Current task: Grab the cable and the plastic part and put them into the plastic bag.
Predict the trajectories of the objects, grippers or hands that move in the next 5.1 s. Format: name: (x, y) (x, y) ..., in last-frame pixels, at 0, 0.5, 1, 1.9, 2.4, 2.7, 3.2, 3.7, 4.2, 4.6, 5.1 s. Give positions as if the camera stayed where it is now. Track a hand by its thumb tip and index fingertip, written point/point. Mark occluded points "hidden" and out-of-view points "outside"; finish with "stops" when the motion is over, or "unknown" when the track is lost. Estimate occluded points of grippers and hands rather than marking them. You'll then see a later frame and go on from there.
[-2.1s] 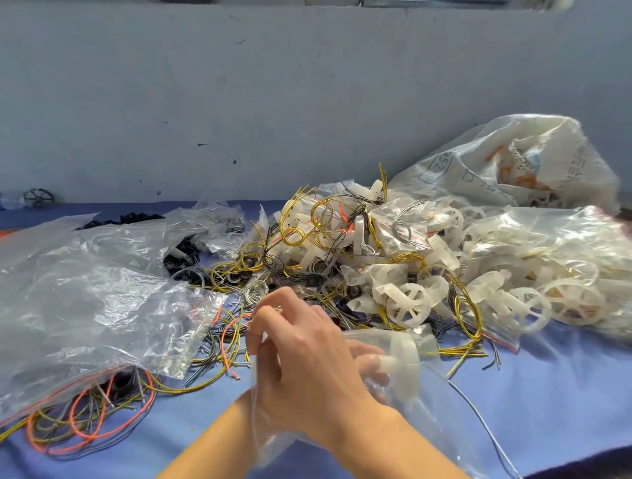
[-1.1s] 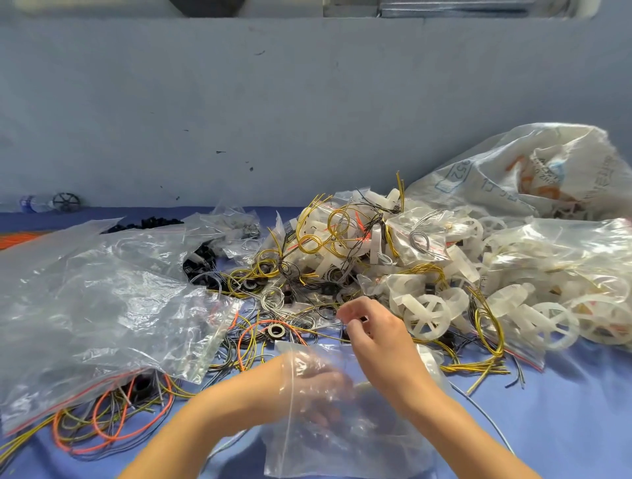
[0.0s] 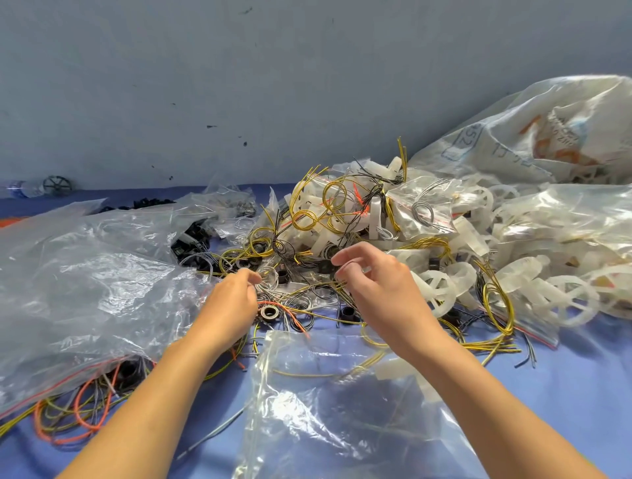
coiled yellow cable: (253, 248) (253, 248) (253, 248) (258, 249) (253, 225) (312, 262) (323, 268) (315, 255) (314, 267) (319, 240) (346, 243)
left hand: (248, 283)/(259, 278) (250, 303)/(257, 288) (241, 292)/(251, 281) (240, 263)/(238, 259) (225, 227)/(237, 229) (289, 248)/(303, 260) (280, 235)/(288, 239) (245, 237)/(252, 233) (299, 252)/(305, 253) (303, 226)/(314, 242) (317, 265)/(339, 262)
right hand: (349, 264)/(331, 263) (356, 268)/(337, 269) (354, 270)/(335, 269) (359, 257)/(340, 257) (339, 250)/(332, 223) (309, 254)/(292, 232) (342, 245)/(324, 276) (336, 260)/(322, 276) (348, 255)/(328, 273) (321, 266)/(296, 284) (323, 265)/(314, 273)

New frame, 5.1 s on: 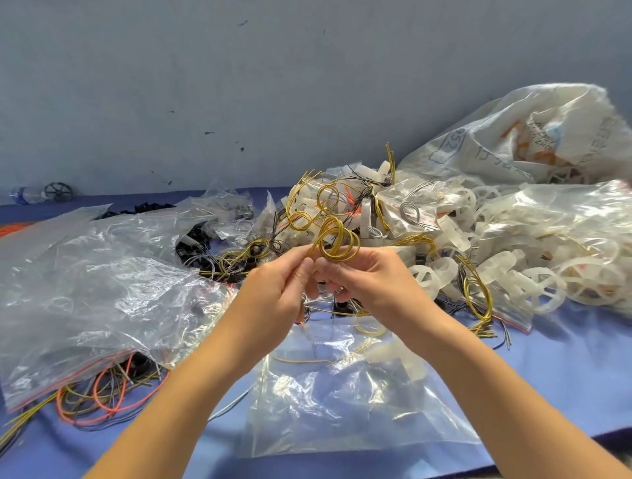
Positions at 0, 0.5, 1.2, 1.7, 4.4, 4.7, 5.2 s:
clear zip plastic bag: (351, 390) (351, 390) (344, 399) (367, 389) (358, 377) (349, 380) (349, 380)
coiled yellow cable: (336, 240) (270, 275) (277, 376) (298, 368) (384, 410) stops
left hand: (311, 260)/(330, 257) (247, 295)/(262, 298) (246, 374)/(252, 389) (270, 363)/(274, 384) (319, 370)/(334, 375) (240, 289)/(261, 287) (264, 273)/(261, 298)
right hand: (316, 260)/(308, 267) (315, 276)/(299, 269) (277, 336)/(257, 352) (297, 334)/(264, 347) (310, 299)/(281, 304) (317, 289)/(291, 284) (334, 277)/(310, 265)

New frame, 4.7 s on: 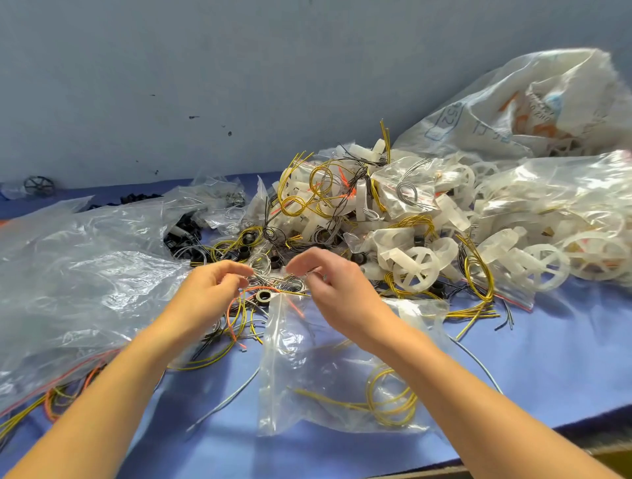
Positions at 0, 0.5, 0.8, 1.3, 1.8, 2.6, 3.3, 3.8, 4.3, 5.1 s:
clear zip plastic bag: (351, 367) (351, 367) (351, 367) (351, 367) (351, 367) (351, 367) (351, 367) (348, 365) (358, 366) (354, 382)
coiled white-grey cable: (261, 265) (266, 263) (245, 248) (274, 224) (296, 237) (313, 193) (246, 338) (363, 358) (396, 394) (396, 394)
left hand: (233, 279)/(255, 276) (258, 261)/(256, 286) (230, 247)/(236, 240) (257, 212)/(268, 200) (272, 226)/(283, 220) (306, 221)/(331, 222) (219, 346)/(223, 363) (328, 350)/(338, 358) (334, 347)/(343, 360) (266, 280)/(270, 276)
right hand: (313, 275)/(285, 271) (330, 261)/(305, 250) (336, 253)/(311, 242) (306, 224)/(291, 210) (320, 238)/(300, 233) (311, 223)/(294, 222) (292, 286)/(281, 282) (285, 300)/(273, 291) (293, 289)/(280, 287) (291, 319)/(280, 316)

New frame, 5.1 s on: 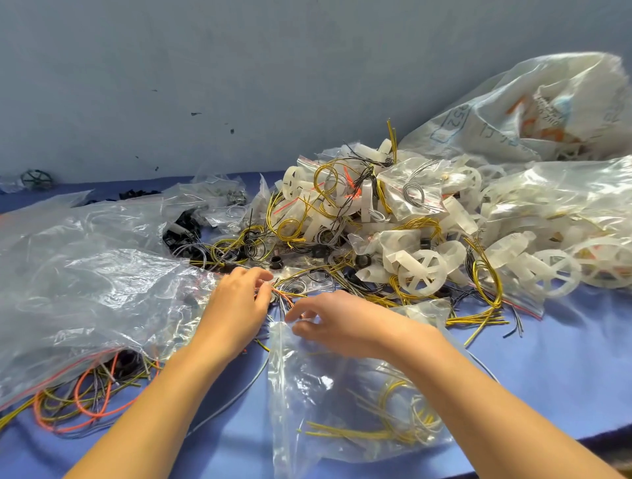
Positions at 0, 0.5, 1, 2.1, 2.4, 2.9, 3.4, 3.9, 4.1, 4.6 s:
thin black cable: hidden hidden hidden (318, 280) (322, 251) (320, 220) (322, 207) (316, 201) (313, 187) (323, 177)
left hand: (268, 281)/(272, 276) (304, 296)/(302, 286) (294, 296)/(297, 290) (319, 282)/(321, 268) (307, 243)/(312, 246) (318, 221)/(334, 226) (309, 218)/(307, 193) (275, 198)/(281, 190) (284, 182)/(300, 188) (322, 201)/(332, 227)
right hand: (294, 322)/(282, 318) (338, 277)/(317, 280) (348, 266)/(324, 270) (365, 243)/(344, 246) (373, 226)/(352, 217) (322, 214)/(318, 233) (330, 210)/(319, 207) (337, 203)/(326, 197) (331, 196)/(320, 205) (324, 190)/(320, 194)

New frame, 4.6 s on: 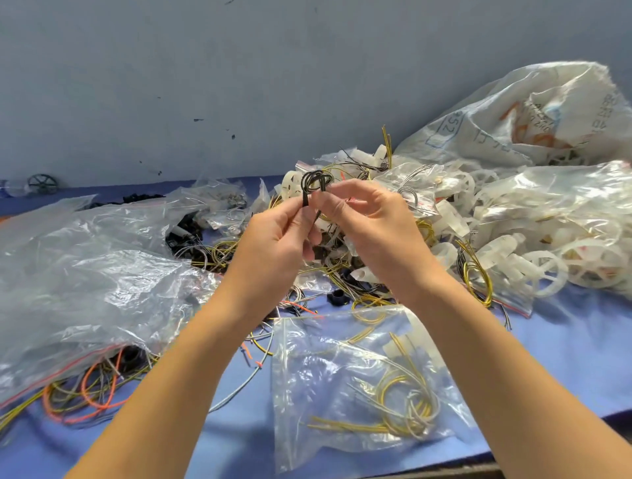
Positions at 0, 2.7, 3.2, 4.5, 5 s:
clear zip plastic bag: (363, 387) (361, 371) (361, 372) (361, 372) (364, 380)
thin black cable: (315, 183) (373, 374) (402, 384) stops
small black plastic ring: (266, 312) (266, 312) (266, 312) (262, 358) (333, 360)
left hand: (315, 205)/(325, 229) (323, 345)/(340, 344) (256, 299)/(256, 292) (271, 353)/(272, 352) (337, 361)/(339, 366)
right hand: (317, 195)/(314, 198) (315, 303)/(290, 299) (337, 246)/(311, 235) (372, 225)/(351, 221) (302, 294)/(292, 291)

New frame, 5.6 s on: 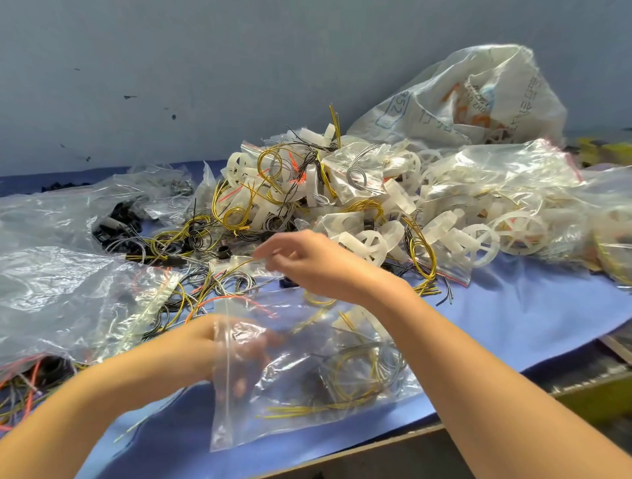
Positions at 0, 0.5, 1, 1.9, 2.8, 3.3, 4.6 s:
clear zip plastic bag: (311, 363) (311, 363) (311, 363) (311, 363) (311, 363) (311, 363) (316, 347)
white plastic spoked wheel: (364, 248) (352, 246) (350, 240) (244, 213) (229, 231) (178, 339) (241, 323)
left hand: (270, 352)/(282, 344) (215, 241)/(230, 246) (292, 231)/(302, 230) (214, 212)/(245, 216) (206, 223)/(227, 245) (171, 316)/(168, 337) (220, 313)/(230, 329)
right hand: (273, 254)/(253, 257) (343, 245)/(343, 230) (349, 229)/(350, 218) (219, 227)/(235, 174) (229, 223)/(236, 187) (253, 271)/(238, 267) (256, 283)/(247, 293)

